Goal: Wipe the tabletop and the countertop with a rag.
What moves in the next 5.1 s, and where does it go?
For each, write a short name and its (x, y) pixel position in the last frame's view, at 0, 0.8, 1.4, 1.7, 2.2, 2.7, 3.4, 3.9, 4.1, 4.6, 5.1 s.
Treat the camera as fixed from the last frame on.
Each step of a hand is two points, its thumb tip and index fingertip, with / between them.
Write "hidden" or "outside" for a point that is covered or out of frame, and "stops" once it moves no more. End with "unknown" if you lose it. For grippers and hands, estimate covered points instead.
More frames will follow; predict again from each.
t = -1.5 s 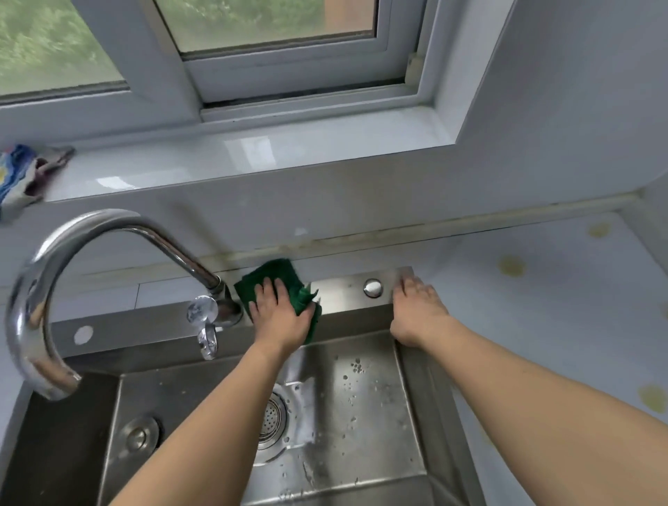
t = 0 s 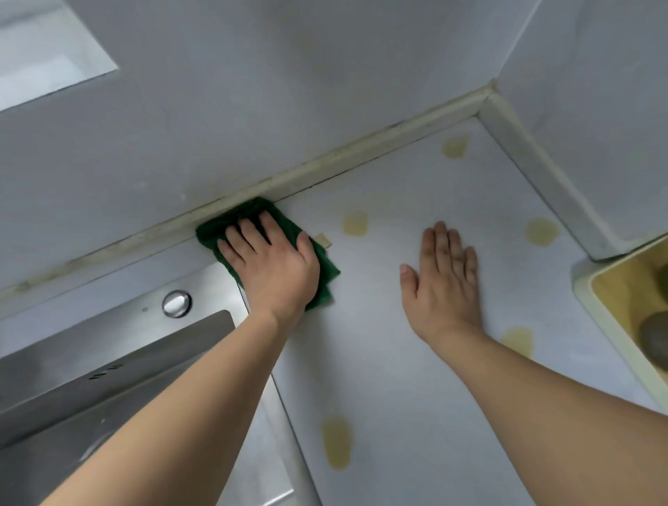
green cleaning rag: (269, 254) (302, 338) (294, 246) (341, 320) (323, 231) (354, 280) (354, 219) (392, 301) (391, 271) (406, 197) (422, 286)
left hand: (298, 239)/(259, 221) (330, 321)/(294, 278) (322, 232)/(287, 202) (371, 309)/(331, 266) (350, 217)/(316, 186) (384, 271)/(353, 229) (383, 205)/(348, 176) (424, 293)/(395, 245) (420, 263)/(396, 219) (435, 194)/(428, 154) (454, 293)/(445, 242)
right hand: (407, 266)/(432, 232) (409, 264)/(436, 227) (408, 263)/(435, 225) (412, 264)/(434, 227) (441, 240)/(450, 202) (448, 239)/(462, 202) (465, 241)/(473, 208) (466, 240)/(474, 205) (465, 239)/(475, 206) (471, 233)/(475, 202) (607, 381)/(616, 356)

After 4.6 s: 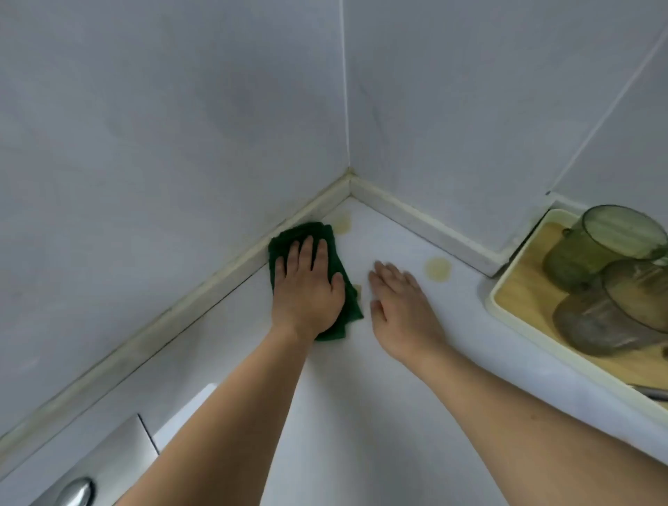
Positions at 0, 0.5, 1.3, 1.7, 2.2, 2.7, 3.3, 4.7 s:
green cleaning rag: (312, 280) (349, 362) (327, 281) (370, 253) (357, 243) (369, 255) (354, 251) (320, 348)
left hand: (335, 268)/(318, 237) (380, 357)/(354, 310) (356, 273)/(324, 245) (397, 254)/(387, 220) (382, 240)/(359, 212) (398, 259)/(390, 223) (386, 247)/(367, 211) (357, 368)/(372, 314)
right hand: (377, 292)/(373, 264) (551, 393)/(548, 362) (509, 392)/(522, 360) (515, 388)/(525, 358) (516, 390)/(525, 358) (513, 389)/(523, 359) (513, 381)/(524, 359) (513, 383)/(525, 357)

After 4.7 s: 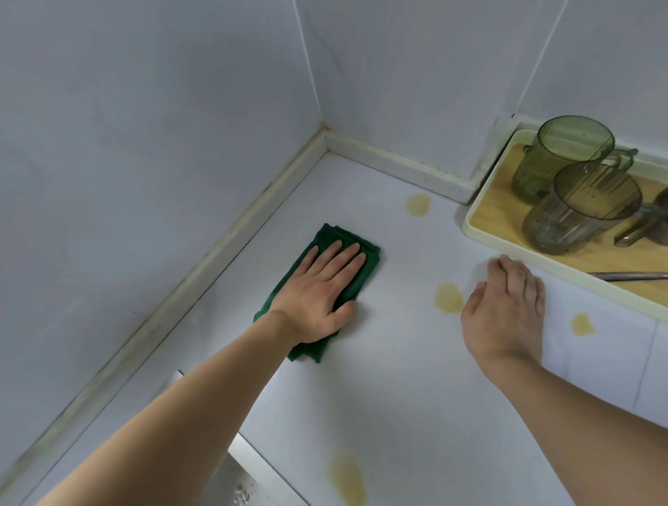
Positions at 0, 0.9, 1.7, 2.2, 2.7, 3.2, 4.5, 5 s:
green cleaning rag: (320, 290) (375, 270) (403, 244) (385, 241) (366, 311) (312, 372) (254, 329) outside
left hand: (355, 300)/(362, 253) (409, 279)/(420, 240) (434, 252)/(456, 220) (417, 239)/(424, 204) (395, 321)/(415, 279) (348, 372)/(356, 322) (266, 307)/(239, 284) (393, 477)/(338, 440)

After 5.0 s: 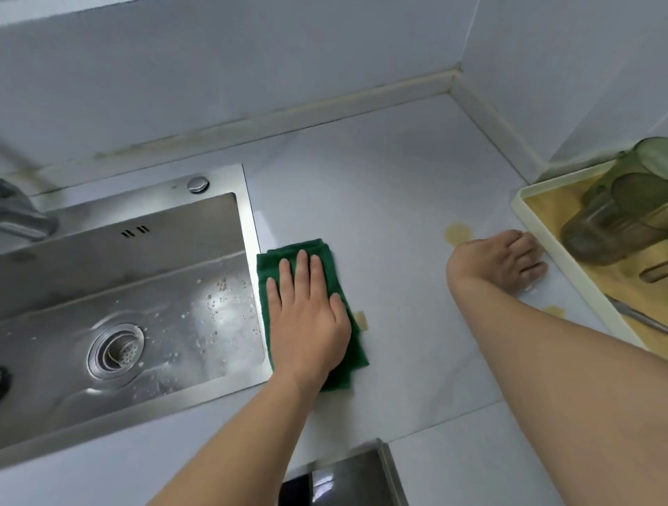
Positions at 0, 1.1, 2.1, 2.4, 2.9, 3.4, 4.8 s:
green cleaning rag: (308, 315) (316, 355) (345, 381) (336, 321) (339, 277) (377, 365) (394, 291)
left hand: (328, 293)/(310, 254) (339, 331)/(316, 285) (370, 361)/(339, 314) (360, 305)/(334, 265) (362, 264)/(339, 230) (403, 345)/(376, 296) (421, 270)/(390, 234)
right hand: (489, 247)/(525, 237) (492, 246)/(526, 238) (559, 361)/(580, 335) (565, 394)/(602, 382) (567, 373)/(615, 355) (575, 378)/(613, 359) (570, 374)/(618, 355)

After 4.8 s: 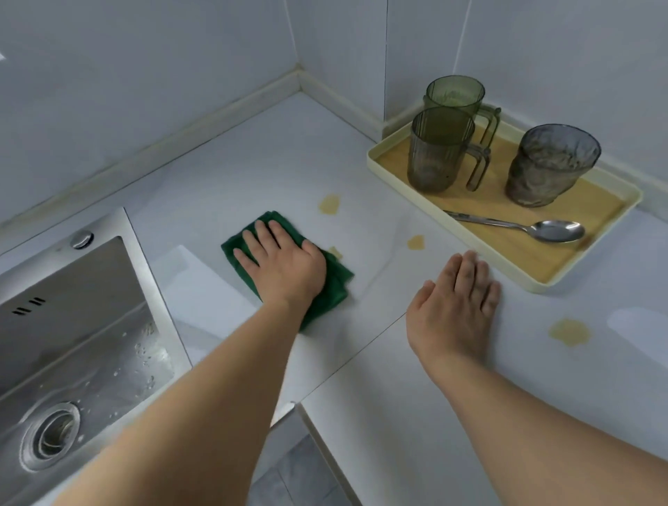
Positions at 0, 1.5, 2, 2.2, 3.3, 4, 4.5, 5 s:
green cleaning rag: (286, 269) (290, 235) (334, 283) (308, 257) (345, 238) (362, 243) (380, 260) (355, 295)
left hand: (299, 243)/(267, 221) (306, 211)/(275, 194) (352, 256)/(318, 228) (322, 232)/(290, 210) (373, 230)/(368, 190) (398, 247)/(409, 207) (409, 267)/(430, 228) (381, 309)/(409, 268)
right hand: (434, 283)/(466, 254) (441, 284)/(464, 268) (447, 284)/(472, 266) (448, 284)/(471, 267) (447, 287)/(471, 266) (446, 288)/(470, 268) (446, 285)/(470, 265) (456, 295)/(472, 265)

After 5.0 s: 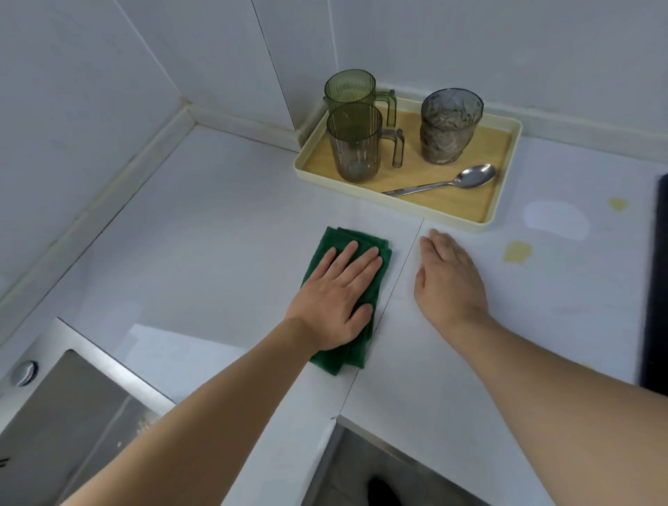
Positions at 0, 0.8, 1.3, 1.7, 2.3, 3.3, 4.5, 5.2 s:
green cleaning rag: (343, 299) (375, 269) (374, 288) (358, 358) (417, 417) (496, 442) (499, 379) (398, 315)
left hand: (372, 301)/(378, 255) (400, 279)/(414, 233) (398, 295)/(406, 246) (388, 341)/(359, 292) (438, 380)/(378, 348) (508, 397)/(435, 381) (500, 341)/(449, 320) (403, 283)/(355, 281)
right hand: (424, 261)/(426, 230) (437, 262)/(444, 241) (437, 260)/(442, 229) (524, 278)/(523, 243) (634, 317)/(663, 277) (631, 317)/outside (648, 312)/outside (649, 220)/outside

